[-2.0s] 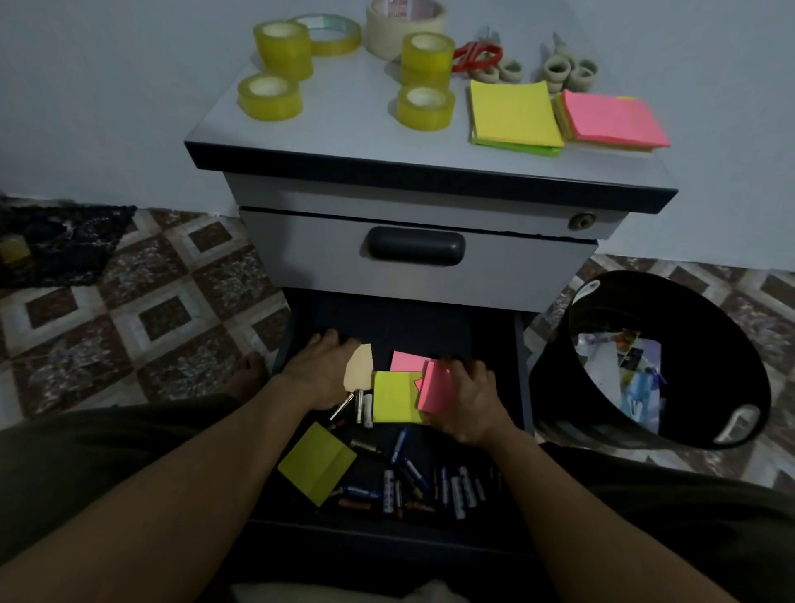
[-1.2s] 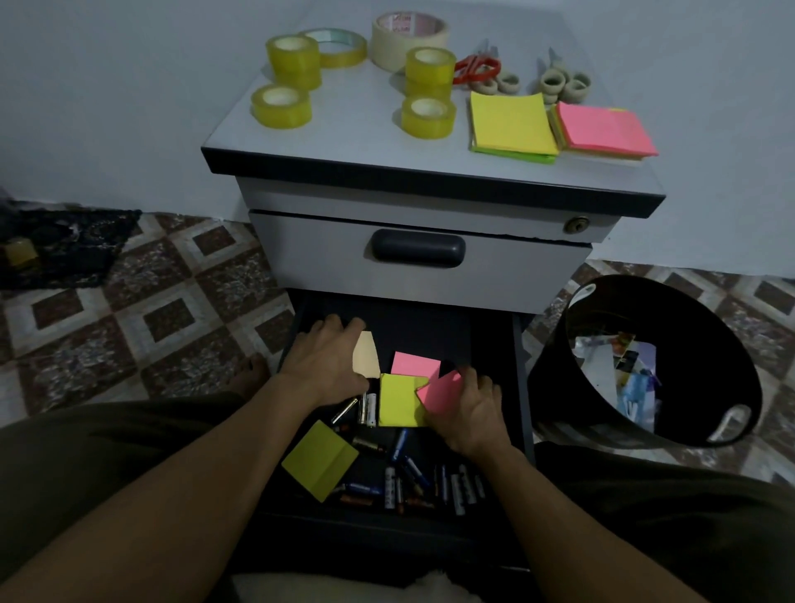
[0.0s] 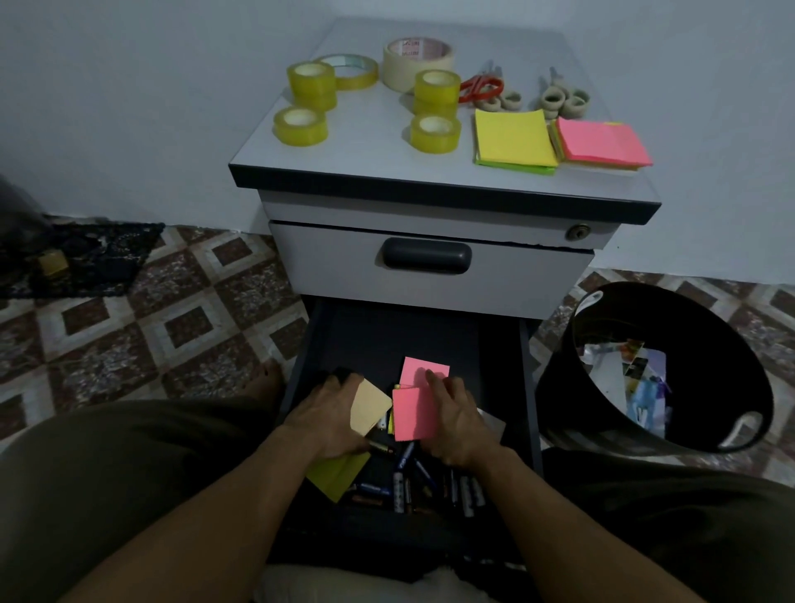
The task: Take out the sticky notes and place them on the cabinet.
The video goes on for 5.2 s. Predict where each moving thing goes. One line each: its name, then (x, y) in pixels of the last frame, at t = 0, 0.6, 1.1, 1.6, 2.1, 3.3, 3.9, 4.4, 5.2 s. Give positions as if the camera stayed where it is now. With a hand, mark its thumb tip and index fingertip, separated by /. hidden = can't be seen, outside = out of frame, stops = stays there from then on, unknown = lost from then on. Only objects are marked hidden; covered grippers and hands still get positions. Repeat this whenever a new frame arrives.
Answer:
cream-topped sticky notes: (369, 407) (391, 374) (405, 369) (376, 364) (404, 371) (395, 371) (395, 398) (371, 363) (381, 341)
bright pink sticky notes: (414, 413) (445, 401) (445, 402) (422, 402) (451, 390) (438, 392) (441, 396) (429, 422) (457, 398)
light pink sticky note pad: (424, 370) (418, 386) (425, 382) (393, 382) hidden hidden (394, 435) (384, 390) (390, 383)
yellow sticky note pad: (391, 423) (425, 400) (418, 403) (423, 392) (427, 381) (411, 394) hidden hidden (438, 433)
left hand: (372, 445)/(361, 371) (399, 405)/(379, 349) (411, 399)/(388, 342) (379, 391)/(358, 339) (409, 397)/(389, 351) (402, 404)/(376, 342) (388, 401)/(389, 351) (362, 364)/(343, 331) (369, 348)/(357, 303)
right hand: (418, 440)/(430, 363) (441, 432)/(468, 385) (435, 430)/(471, 367) (425, 421)/(445, 367) (443, 421)/(472, 388) (454, 397)/(470, 368) (457, 398)/(457, 362) (446, 402)/(439, 379) (482, 380)/(454, 358)

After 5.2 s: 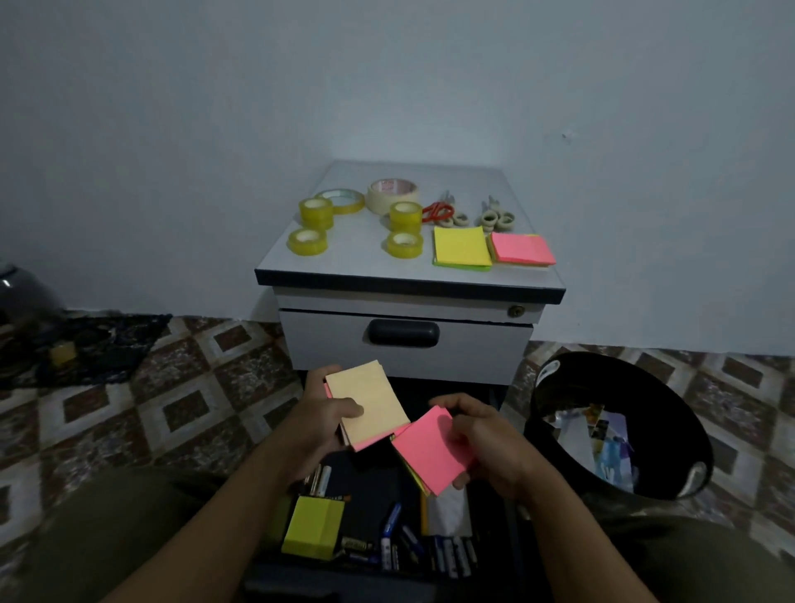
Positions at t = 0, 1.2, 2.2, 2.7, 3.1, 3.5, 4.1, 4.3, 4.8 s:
cream-topped sticky notes: (368, 403) (468, 236) stops
bright pink sticky notes: (432, 449) (529, 227) (522, 243) stops
light pink sticky note pad: (376, 439) (459, 257) hidden hidden hidden hidden hidden hidden hidden
creased yellow sticky note pad: (313, 527) (313, 527) (313, 527) (313, 527) (313, 527) (318, 531) (339, 512) (354, 494) (401, 427)
orange sticky note pad with white backing: (446, 511) (446, 511) (446, 511) (446, 511) (446, 511) (435, 506) (434, 513) (433, 506) (466, 431)
left hand: (358, 408)/(348, 371) (461, 235)/(453, 226) (450, 184)/(445, 166) (368, 314)/(368, 298) (361, 443)/(360, 422) (321, 503)/(348, 484) (330, 485)/(357, 478) (343, 471)/(363, 463) (387, 409)/(392, 392)
right hand: (451, 430)/(427, 412) (545, 215)/(547, 221) (559, 209)/(560, 193) (474, 328)/(470, 315) (430, 473)/(430, 450) (440, 503)/(436, 475) (450, 499)/(433, 475) (454, 490)/(429, 462) (493, 421)/(472, 395)

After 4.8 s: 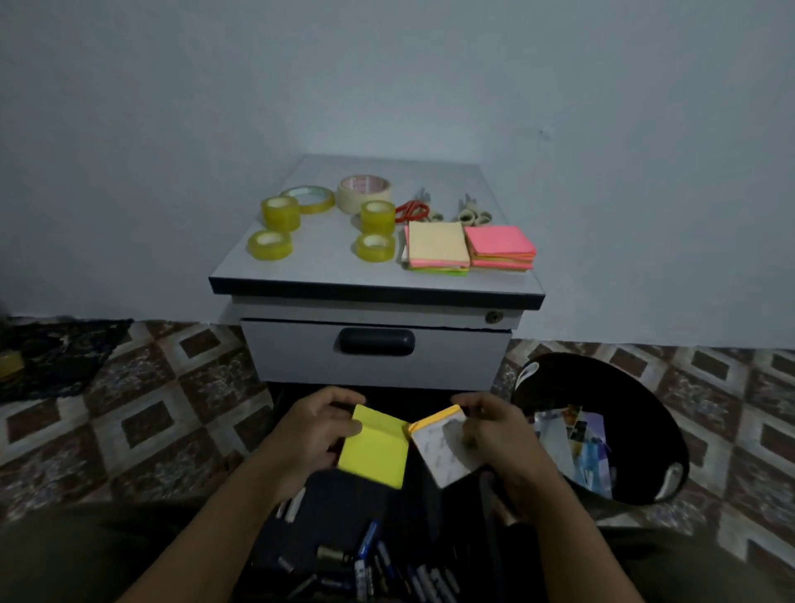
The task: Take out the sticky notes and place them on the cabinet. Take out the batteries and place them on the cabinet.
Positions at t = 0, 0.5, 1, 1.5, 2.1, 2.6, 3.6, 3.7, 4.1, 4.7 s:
creased yellow sticky note pad: (374, 446) (435, 246) (462, 210) (489, 228) (506, 232) stops
orange sticky note pad with white backing: (445, 445) (526, 241) (501, 232) (518, 238) hidden hidden hidden hidden hidden hidden
bunch of gold and blue batteries: (333, 567) (333, 567) (333, 567) (333, 567) (333, 567) (333, 567) (346, 560) (347, 546) (345, 526) (347, 521)
bunch of silver and black batteries: (434, 583) (434, 583) (434, 583) (434, 583) (434, 583) (434, 583) (414, 557) (409, 553) (405, 533) (403, 519)
left hand: (360, 425)/(366, 406) (403, 239)/(405, 218) (434, 208)/(436, 190) (470, 206)/(462, 211) (486, 205)/(481, 212) (413, 237)/(421, 242) (347, 561)/(351, 520) (353, 564)/(353, 518) (351, 543)/(349, 506) (352, 547)/(347, 518)
right hand: (473, 433)/(450, 406) (556, 243)/(543, 222) (527, 223)/(515, 215) (552, 227)/(534, 216) (550, 235)/(539, 219) (537, 259)/(524, 246) (412, 563)/(412, 506) (408, 552)/(411, 506) (405, 533)/(413, 497) (403, 536)/(403, 508)

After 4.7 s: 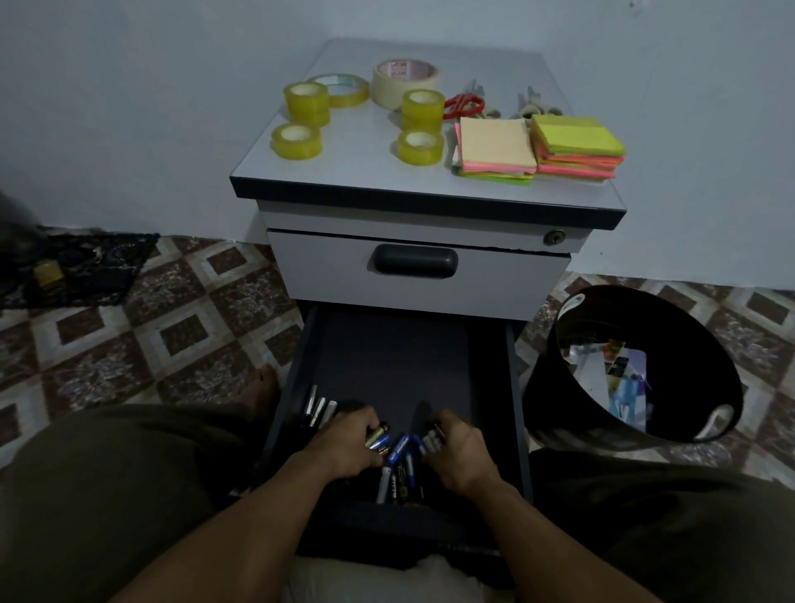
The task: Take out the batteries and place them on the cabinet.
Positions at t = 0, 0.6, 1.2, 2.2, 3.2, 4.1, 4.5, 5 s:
bunch of gold and blue batteries: (378, 439) (382, 440) (385, 402) (370, 102) hidden (390, 120) stops
bunch of silver and black batteries: (432, 440) (437, 435) (440, 410) (434, 80) (343, 107) (350, 118) stops
left hand: (381, 461)/(377, 436) (376, 448)/(379, 446) (382, 416)/(385, 406) (372, 117)/(365, 114) (273, 103)/(277, 122) (277, 132)/(275, 154) (347, 347)/(339, 358) (335, 429)/(339, 382)
right hand: (431, 455)/(431, 430) (437, 450)/(432, 424) (434, 421)/(438, 401) (444, 103)/(441, 91) (345, 102)/(343, 97) (409, 79)/(407, 107) (419, 369)/(422, 367) (393, 462)/(412, 415)

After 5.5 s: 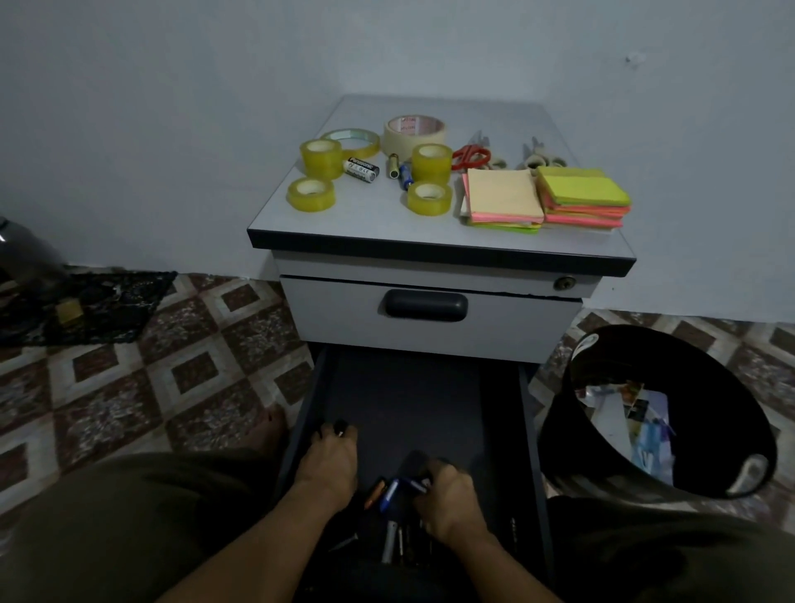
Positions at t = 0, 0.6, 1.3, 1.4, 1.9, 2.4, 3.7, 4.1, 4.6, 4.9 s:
bunch of white and gold batteries: hidden (356, 465) (361, 478) (362, 479) (362, 478) (360, 477) (349, 335) (369, 164) (381, 164) (376, 164)
bunch of blue and white batteries: (420, 485) (421, 479) (438, 486) (440, 481) (433, 451) (432, 463) (457, 346) (501, 174) (507, 159) (471, 135)
left hand: (342, 469)/(349, 424) (365, 481)/(356, 470) (363, 489)/(360, 469) (363, 490)/(360, 468) (364, 488)/(363, 469) (365, 485)/(363, 463) (365, 327)/(352, 315) (385, 155)/(383, 147) (396, 153)/(382, 146) (368, 125)/(356, 130)
right hand: (430, 497)/(416, 484) (437, 474)/(427, 451) (446, 498)/(453, 470) (452, 494)/(457, 469) (442, 474)/(441, 440) (433, 467)/(421, 444) (451, 352)/(451, 367) (499, 192)/(492, 191) (504, 173)/(499, 164) (471, 150)/(465, 148)

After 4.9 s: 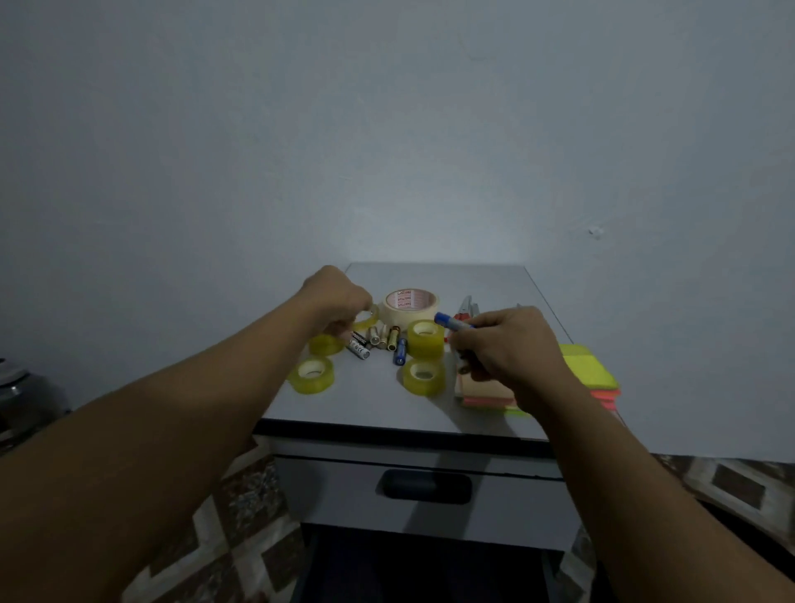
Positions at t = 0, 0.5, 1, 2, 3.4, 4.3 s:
bunch of blue and white batteries: (456, 328) (354, 338) (374, 363) (367, 360) stops
left hand: (366, 308)/(356, 312) (300, 344)/(296, 355) (306, 344)/(299, 355) (292, 354)/(292, 362) outside outside
right hand: (458, 339)/(453, 337) (358, 334)/(365, 344) (374, 332)/(396, 329) (412, 335)/(399, 333) outside outside

